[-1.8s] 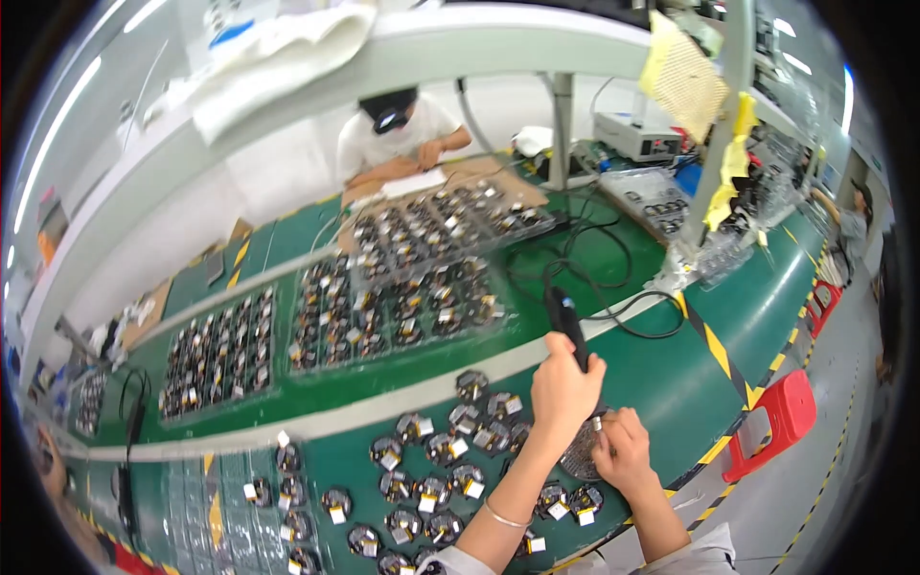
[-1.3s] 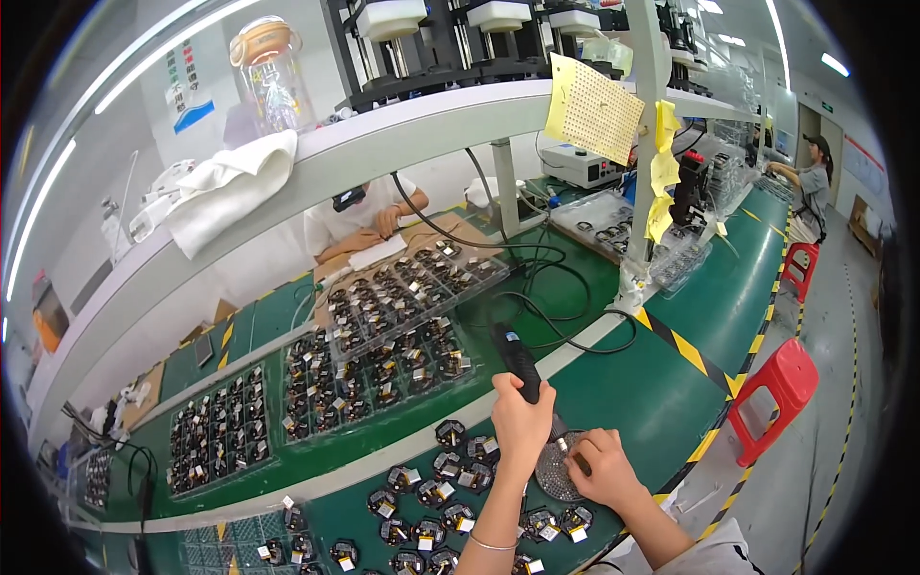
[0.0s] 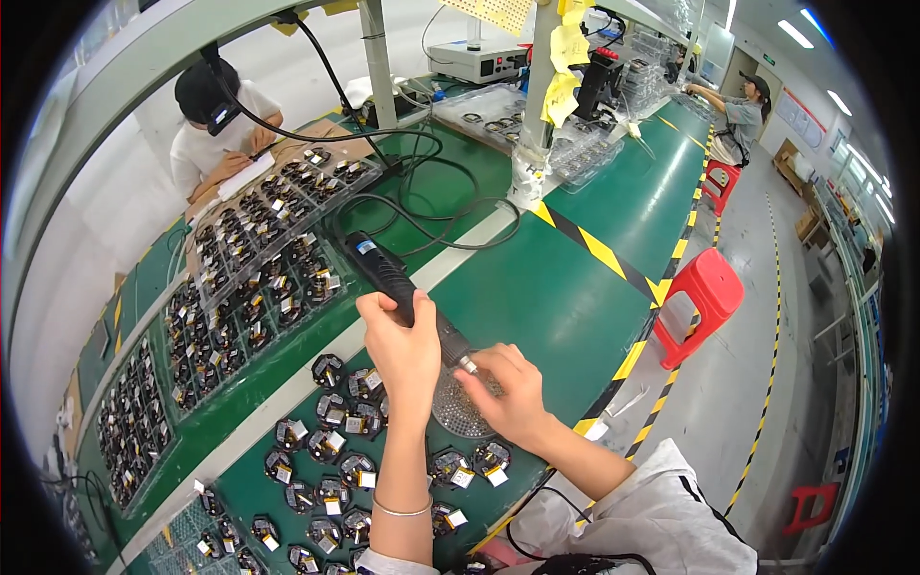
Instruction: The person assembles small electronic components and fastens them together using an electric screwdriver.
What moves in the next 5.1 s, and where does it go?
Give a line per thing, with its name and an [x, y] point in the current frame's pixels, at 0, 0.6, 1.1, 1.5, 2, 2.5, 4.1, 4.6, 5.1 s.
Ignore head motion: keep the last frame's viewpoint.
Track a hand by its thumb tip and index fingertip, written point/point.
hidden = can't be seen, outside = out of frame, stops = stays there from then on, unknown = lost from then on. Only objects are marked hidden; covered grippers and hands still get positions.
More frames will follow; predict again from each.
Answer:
left hand: [416, 292]/[393, 305] [421, 293]/[394, 303] [426, 293]/[401, 303] [423, 293]/[398, 302] [430, 295]/[398, 303] [423, 292]/[394, 305] [427, 291]/[396, 303] [414, 290]/[389, 305] [440, 287]/[413, 304]
right hand: [459, 378]/[469, 364] [470, 387]/[474, 381] [473, 379]/[480, 366] [485, 378]/[479, 370] [475, 383]/[476, 372] [478, 381]/[480, 373] [484, 378]/[482, 371] [478, 385]/[476, 379] [479, 370]/[488, 359]

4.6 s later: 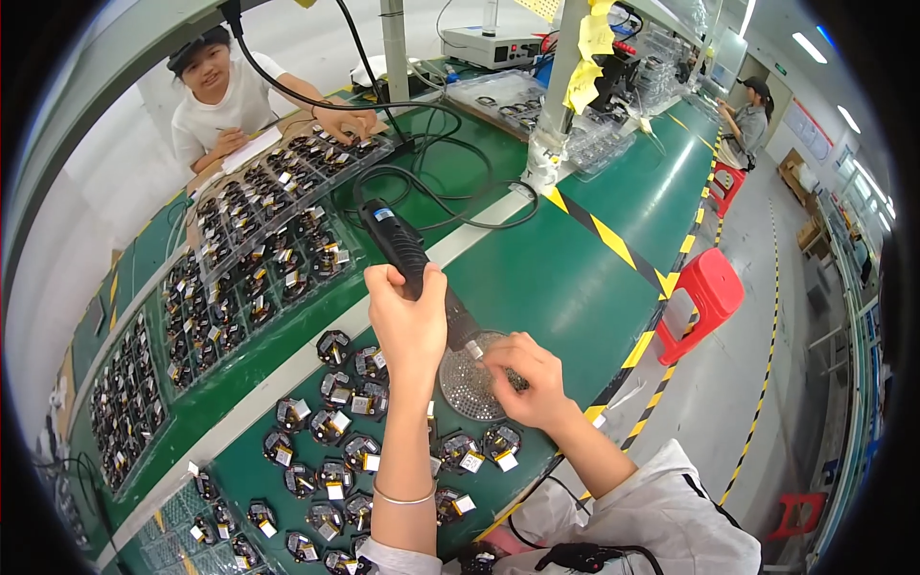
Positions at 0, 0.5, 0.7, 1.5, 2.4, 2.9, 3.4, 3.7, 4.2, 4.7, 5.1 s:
black electric screwdriver: [414, 270] [442, 268] [437, 270] [429, 260] [412, 267] [403, 272] stops
round gray perforated screw tray: [479, 378] [479, 378] [479, 378] [479, 378] [481, 376] [471, 350] [475, 350] [478, 346] [481, 342] [495, 327] [483, 335]
left hand: [433, 265]/[406, 280] [460, 264]/[430, 280] [449, 265]/[422, 281] [439, 258]/[413, 277] [414, 255]/[400, 275] [402, 254]/[384, 277] [397, 253]/[380, 275] [397, 251]/[381, 274] [396, 253]/[380, 277] [395, 252]/[380, 275] [401, 252]/[387, 273]
right hand: [492, 367]/[491, 360] [493, 351]/[504, 340] [495, 347]/[499, 337] [503, 385]/[502, 367] [511, 417]/[468, 331] [502, 398]/[459, 300] [503, 393]/[463, 303] [500, 392]/[476, 297] [496, 390]/[487, 303] [500, 385]/[501, 295] [500, 394]/[501, 299]

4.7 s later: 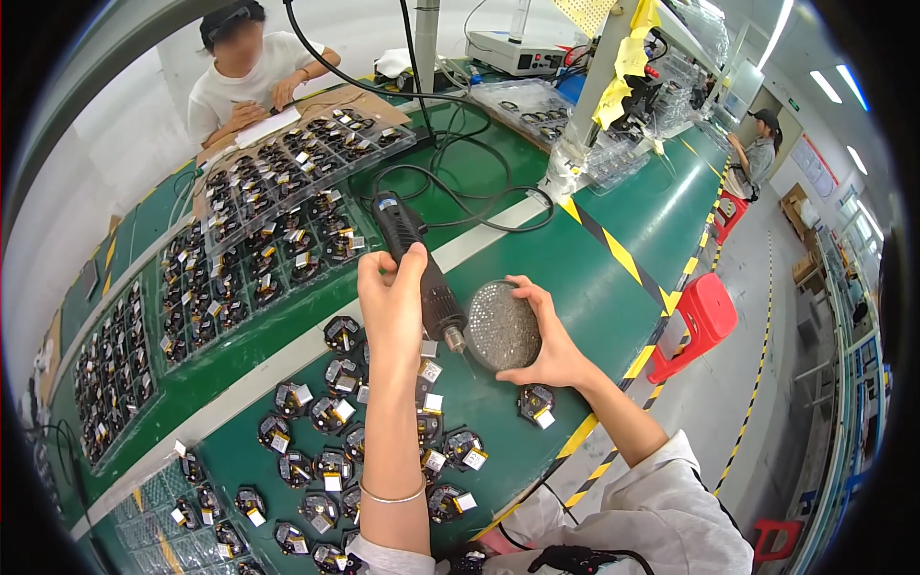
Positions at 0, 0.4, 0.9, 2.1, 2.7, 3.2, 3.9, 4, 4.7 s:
black electric screwdriver: [417, 264] [411, 261] [427, 254] [467, 241] [613, 311] [630, 317] [615, 329] stops
round gray perforated screw tray: [503, 326] [491, 333] [506, 342] [495, 346] [500, 369] stops
left hand: [413, 242]/[395, 265] [419, 243]/[400, 264] [428, 241]/[408, 264] [497, 244]/[453, 257] [588, 391]/[584, 372] [453, 525]/[439, 515] [486, 505]/[480, 486] [480, 510]/[475, 491] [448, 541]/[439, 527]
right hand: [501, 385]/[510, 296] [501, 394]/[510, 299] [509, 386]/[520, 296] [491, 370]/[530, 308] [632, 338]/[567, 309] [651, 303]/[628, 276] [636, 308]/[610, 287] stops

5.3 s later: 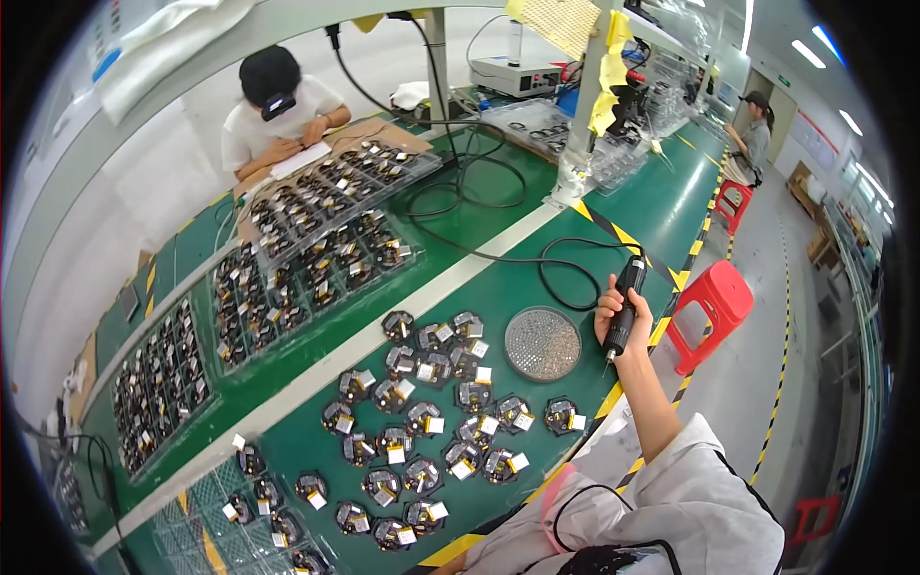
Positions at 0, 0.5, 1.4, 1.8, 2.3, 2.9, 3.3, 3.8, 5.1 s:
black electric screwdriver: [624, 306] [621, 306] [654, 285] [619, 275] [598, 301] [599, 316] [598, 315] [618, 324] [580, 326]
round black electronic module with silver battery: [562, 417] [562, 417] [562, 417] [562, 417] [562, 417] [521, 404] [531, 405] [532, 403] [531, 397]
left hand: [439, 538]/[436, 525] [413, 524]/[410, 510] [553, 538]/[563, 516] [583, 435]/[565, 407] [562, 408]/[557, 398] [549, 410]/[520, 399] [547, 427]/[533, 404] [540, 429]/[534, 403] [554, 414]/[539, 396]
right hand: [632, 288]/[615, 274] [627, 290]/[610, 276] [671, 269]/[651, 232] [624, 277]/[613, 210] [613, 317]/[612, 242] [617, 330]/[615, 249] [611, 308]/[605, 236] [660, 336]/[649, 263] [598, 318]/[569, 267]

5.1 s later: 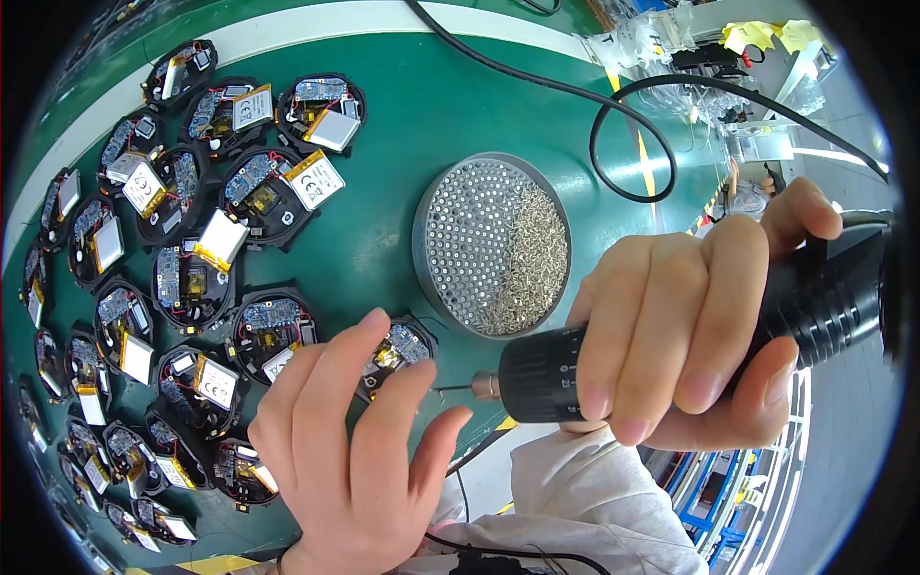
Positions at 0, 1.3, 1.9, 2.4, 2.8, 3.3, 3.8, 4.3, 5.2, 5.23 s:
black electric screwdriver: [697, 338] [641, 386] [591, 515] [624, 452] [689, 365] [678, 379] [640, 415] [644, 407] [658, 373] [663, 369]
round black electronic module with silver battery: [395, 359] [401, 351] [413, 344] [401, 353] stops
left hand: [431, 412]/[417, 377] [394, 404]/[397, 372] [407, 405]/[420, 354] [399, 404]/[409, 363] [424, 408]/[419, 401] [418, 410]/[417, 402] [419, 404]/[395, 375] [408, 405]/[395, 375] [410, 408]/[412, 390] [409, 407]/[411, 391]
right hand: [784, 383]/[798, 159] [677, 562]/[815, 404] unknown

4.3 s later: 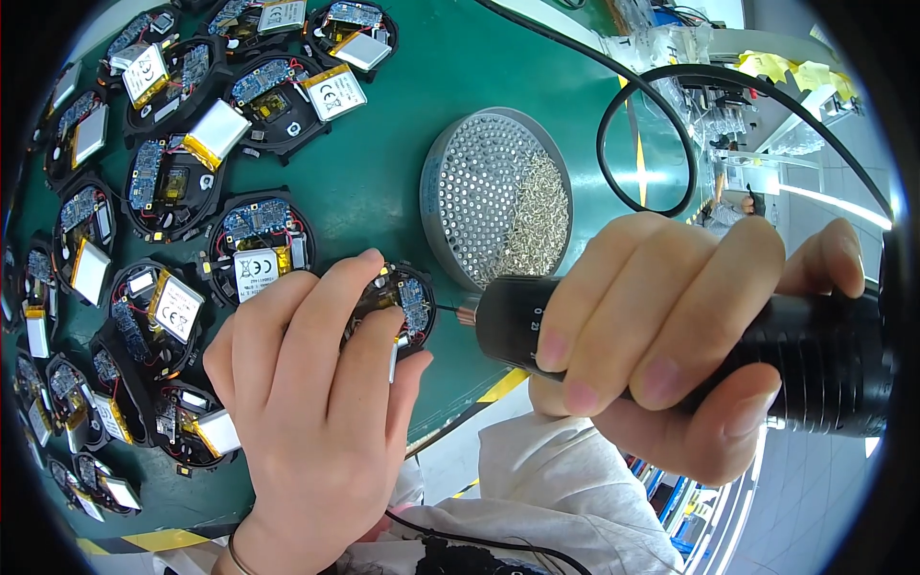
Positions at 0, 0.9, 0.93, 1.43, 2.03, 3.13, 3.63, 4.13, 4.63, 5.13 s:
black electric screwdriver: [690, 348] [693, 322] [694, 321] [699, 319] [689, 330] [712, 293] [752, 265] [732, 264] [718, 352] [684, 358]
round black electronic module with silver battery: [391, 308] [395, 308] [395, 308] [395, 308] [395, 310] [396, 300] [360, 175] stops
round black electronic module with silver battery: [260, 247] [260, 247] [260, 247] [260, 247] [260, 247] [260, 247] [268, 312] [379, 316] [398, 320] [390, 311]
left hand: [390, 366]/[385, 326] [393, 369]/[402, 345] [392, 367]/[402, 346] [426, 374]/[433, 356] [391, 371]/[382, 335] [407, 356]/[391, 329] [312, 353]/[265, 289] [397, 374]/[399, 300] [403, 372]/[422, 313] [403, 363]/[391, 325]
right hand: [770, 426]/[862, 219] [799, 381]/[825, 173] [801, 378]/[828, 182] [813, 366]/[829, 178] [775, 424]/[818, 235] [798, 333]/[839, 167] [768, 251]/[821, 129] [782, 270]/[835, 114] [810, 410]/[849, 244] [771, 472]/[841, 332]

